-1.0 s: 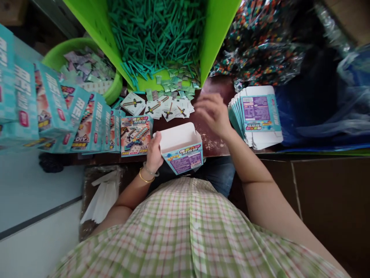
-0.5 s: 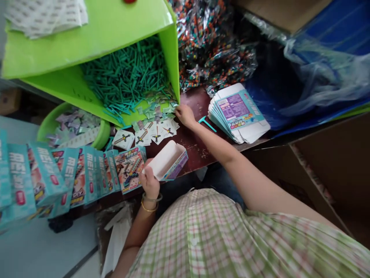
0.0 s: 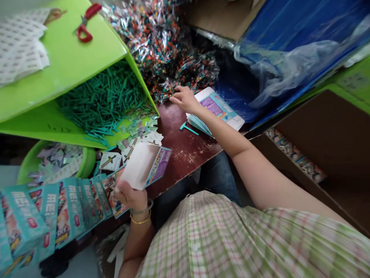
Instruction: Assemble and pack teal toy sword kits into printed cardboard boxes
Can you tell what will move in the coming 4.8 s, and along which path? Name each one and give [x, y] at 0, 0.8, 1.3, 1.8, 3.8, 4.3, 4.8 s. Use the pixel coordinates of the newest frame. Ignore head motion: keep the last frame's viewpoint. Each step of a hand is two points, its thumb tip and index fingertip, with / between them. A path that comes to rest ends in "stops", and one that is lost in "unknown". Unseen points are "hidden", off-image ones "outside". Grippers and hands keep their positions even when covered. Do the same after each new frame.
teal printed cardboard box: [146, 166] [158, 158] [160, 163] [159, 162] [156, 161] stops
clear bag of colorful beads: [169, 92] [154, 156] [161, 156] [154, 157] [146, 164] [159, 150] [175, 151]
black perforated sword plate: hidden hidden hidden hidden [151, 172] [144, 159] [171, 159]
teal toy hammer: hidden hidden hidden hidden hidden [158, 153] [171, 162]
left hand: [123, 183]/[134, 169] [160, 157]/[159, 153] [169, 160]/[169, 160] [160, 155]/[160, 158] [146, 173]/[147, 171] unknown
right hand: [169, 103]/[171, 104] [189, 102]/[189, 109] unknown

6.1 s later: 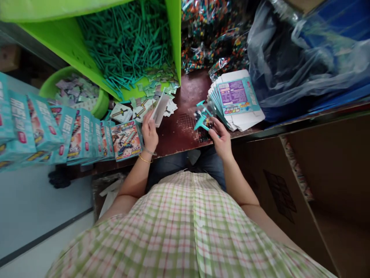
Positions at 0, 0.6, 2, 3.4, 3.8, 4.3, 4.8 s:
teal printed cardboard box: [161, 110] [170, 130] [177, 126] [171, 128] [170, 129] [176, 134] [115, 143]
clear bag of colorful beads: [203, 117] [191, 136] hidden hidden hidden hidden hidden
black perforated sword plate: [197, 126] [192, 140] hidden hidden hidden hidden hidden
teal toy hammer: [203, 125] [190, 130] hidden hidden hidden hidden hidden
left hand: [152, 119]/[156, 111] [177, 144]/[181, 135] [156, 125]/[162, 120] [168, 135]/[171, 128] [166, 132]/[170, 127] [177, 133]/[178, 122] [136, 150]/[132, 142]
right hand: [206, 129]/[208, 117] [190, 129]/[187, 127] [190, 113]/[182, 111] [181, 129]/[174, 124] [181, 127]/[174, 127] [175, 146]/[188, 124] [134, 144]/[137, 133]

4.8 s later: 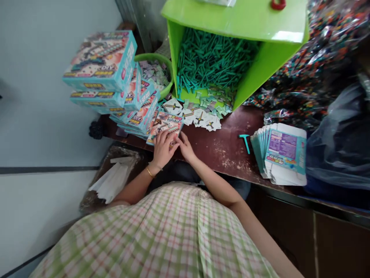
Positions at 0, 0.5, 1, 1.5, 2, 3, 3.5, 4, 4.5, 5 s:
teal printed cardboard box: [286, 153] [289, 151] [236, 141] [216, 150] [213, 165] [213, 167] [209, 169] [210, 170] [212, 171] [208, 167]
left hand: [178, 143]/[177, 135] [216, 159]/[219, 156] [224, 150]/[221, 138] [218, 151]/[209, 139] [218, 147]/[215, 138] [210, 148]/[209, 148] [208, 147]/[212, 145] [208, 149]/[210, 151] [209, 155]/[205, 157] [203, 147]/[199, 148]
right hand: [176, 137]/[179, 129] [261, 155]/[276, 152] [236, 172]/[234, 162] [220, 154]/[234, 141] [227, 160]/[229, 148] [233, 153]/[225, 149] [221, 150]/[214, 149] [217, 155]/[211, 150] [224, 163]/[219, 160] [221, 159]/[216, 154]

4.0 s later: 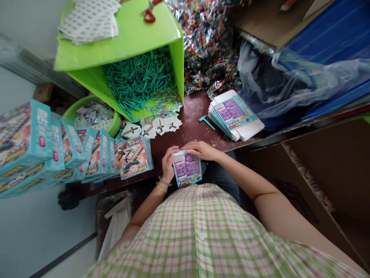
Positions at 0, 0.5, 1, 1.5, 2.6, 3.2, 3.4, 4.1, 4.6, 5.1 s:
teal printed cardboard box: [187, 168] [189, 166] [184, 164] [185, 139] [182, 152] [183, 148] [183, 149] [165, 143] [168, 151] [178, 160]
left hand: [174, 152]/[179, 152] [178, 156]/[179, 159] [169, 153]/[169, 155] [180, 149]/[179, 143] [193, 164]/[193, 155] [194, 160]/[196, 152] [192, 163]/[195, 156] [151, 144]/[153, 144] [157, 153]/[159, 150] [166, 158]/[169, 152]
right hand: [185, 151]/[180, 150] [194, 154]/[191, 154] [190, 152]/[187, 150] [181, 144]/[178, 139] unknown

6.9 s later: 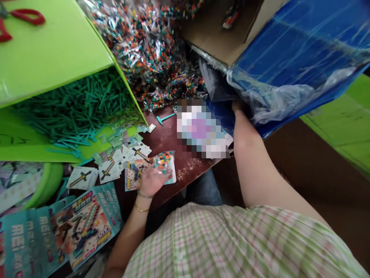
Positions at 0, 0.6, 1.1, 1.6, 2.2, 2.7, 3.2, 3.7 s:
clear bag of colorful beads: [162, 163] [166, 144] [168, 144] [145, 157] [133, 174] [131, 180] [132, 177] [132, 176]
black perforated sword plate: hidden hidden [206, 137] [158, 157] [140, 170] [140, 179] [142, 178] [143, 173]
teal toy hammer: hidden hidden hidden hidden hidden hidden [132, 141] [138, 186]
left hand: [151, 161]/[160, 163] [171, 148]/[164, 141] [169, 140]/[164, 136] [139, 150]/[139, 151] [138, 174]/[135, 167] [137, 180]/[129, 174] [137, 177]/[130, 172] [132, 176]/[131, 170]

